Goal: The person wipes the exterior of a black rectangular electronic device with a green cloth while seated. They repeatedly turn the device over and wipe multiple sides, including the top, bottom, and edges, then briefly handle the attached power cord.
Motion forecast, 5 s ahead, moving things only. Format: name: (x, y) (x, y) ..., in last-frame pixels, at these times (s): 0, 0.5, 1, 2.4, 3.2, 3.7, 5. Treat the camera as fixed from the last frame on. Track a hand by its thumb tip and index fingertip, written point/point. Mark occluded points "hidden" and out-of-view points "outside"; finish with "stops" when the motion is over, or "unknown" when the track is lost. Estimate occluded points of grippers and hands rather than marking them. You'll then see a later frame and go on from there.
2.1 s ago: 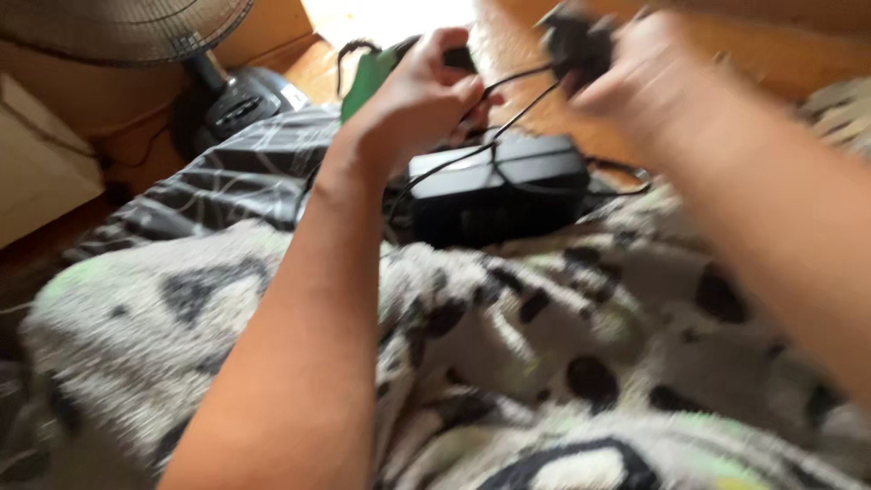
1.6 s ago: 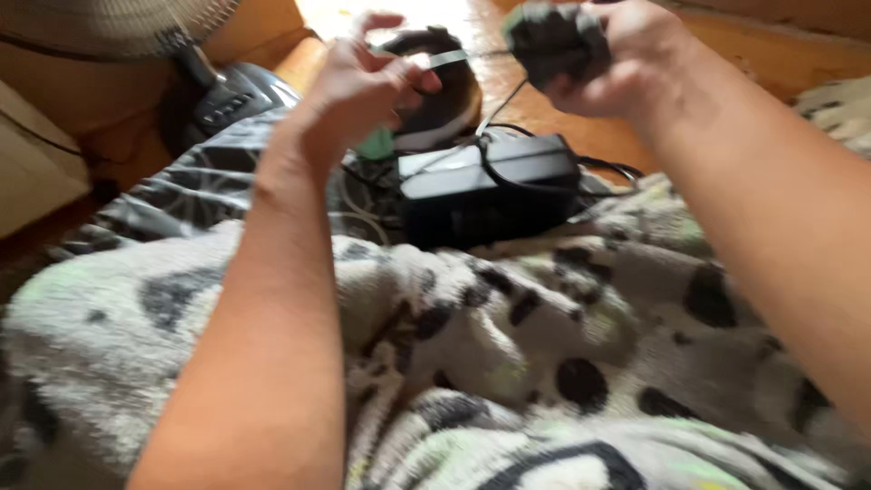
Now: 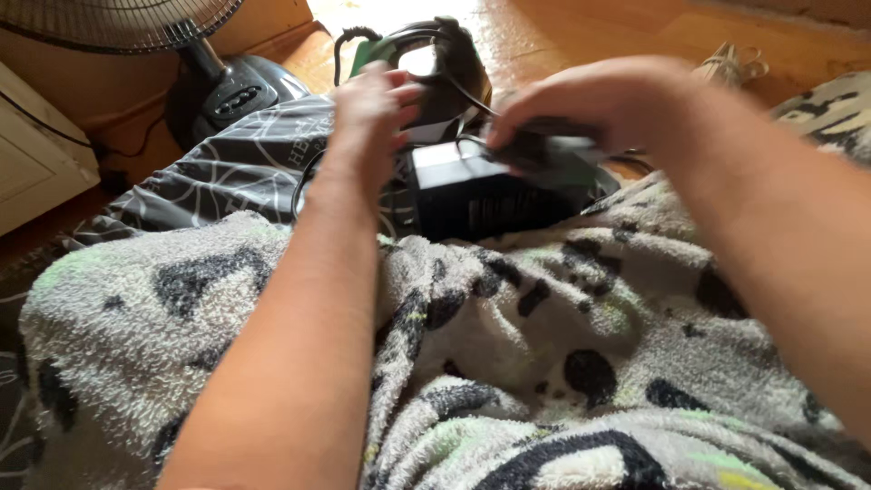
dark green-grey cloth: (551, 152) (640, 16) (551, 68) (508, 127) (516, 98) (610, 92) (586, 95)
black power cord with plug: (470, 98) (487, 120) (493, 33) (494, 169) (509, 168) (530, 70) outside
left hand: (396, 89)/(399, 88) (437, 90)/(459, 62) (477, 57)/(478, 86) (495, 117)/(495, 143) (488, 99)/(499, 115) (438, 58)/(447, 80) (447, 50)/(452, 63)
right hand: (485, 130)/(495, 141) (514, 75)/(518, 90) (560, 20)/(547, 39) (505, 157)/(504, 133) (526, 141)/(524, 118) (550, 103)/(549, 94) (539, 107)/(532, 59)

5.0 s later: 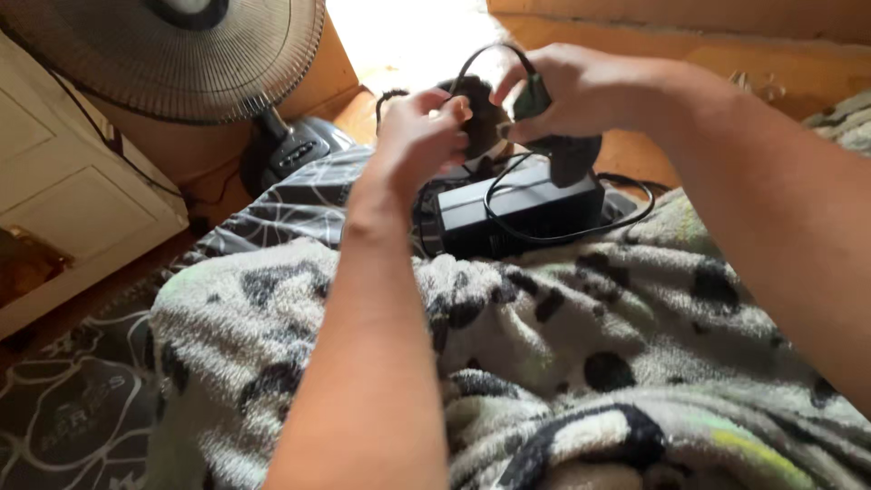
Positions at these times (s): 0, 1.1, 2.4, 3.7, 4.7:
dark green-grey cloth: (558, 133) (533, 139) (516, 141) (600, 51) (518, 184)
black power cord with plug: (493, 49) (489, 124) (504, 189) (455, 99) (486, 105)
left hand: (449, 109)/(455, 118) (448, 126)/(465, 109) (481, 123)/(497, 109) (359, 141)/(375, 121) (513, 74)/(486, 102)
right hand: (521, 145)/(516, 110) (514, 147)/(515, 129) (494, 80)/(464, 61) (560, 53)/(582, 38) (506, 162)/(503, 149)

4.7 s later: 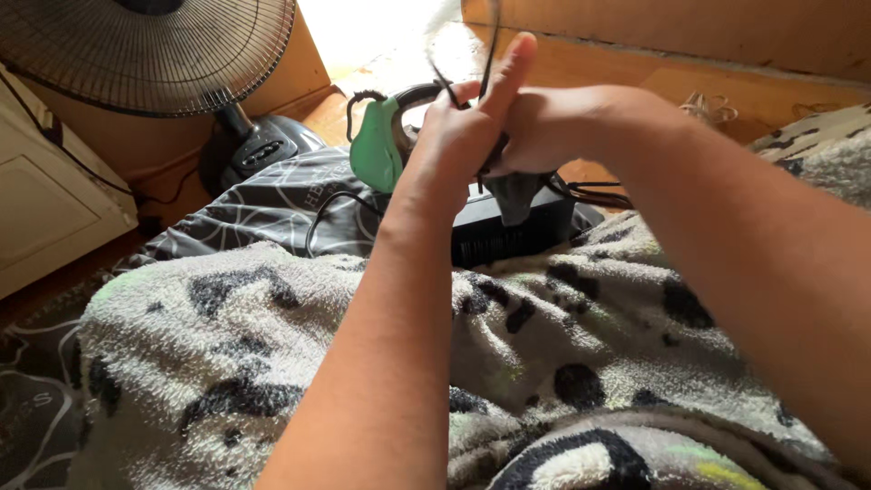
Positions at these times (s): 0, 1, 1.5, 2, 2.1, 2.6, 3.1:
dark green-grey cloth: (512, 188) (505, 193) (555, 157) (671, 152) (654, 100) (529, 97) (540, 183)
black power cord with plug: (482, 102) (464, 123) (497, 112) (554, 104) (531, 118) (481, 128) (454, 148)
left hand: (514, 70)/(482, 99) (414, 67)/(400, 44) (536, 155)/(496, 176) (340, 36)/(394, 103) (369, 75)/(402, 133) (462, 61)/(453, 74) (387, 63)/(388, 57)
right hand: (500, 164)/(497, 151) (499, 202)/(519, 182) (525, 168)/(531, 151) (633, 135)/(639, 113) (617, 111)/(627, 94) (518, 125)/(518, 94) (534, 200)/(518, 181)

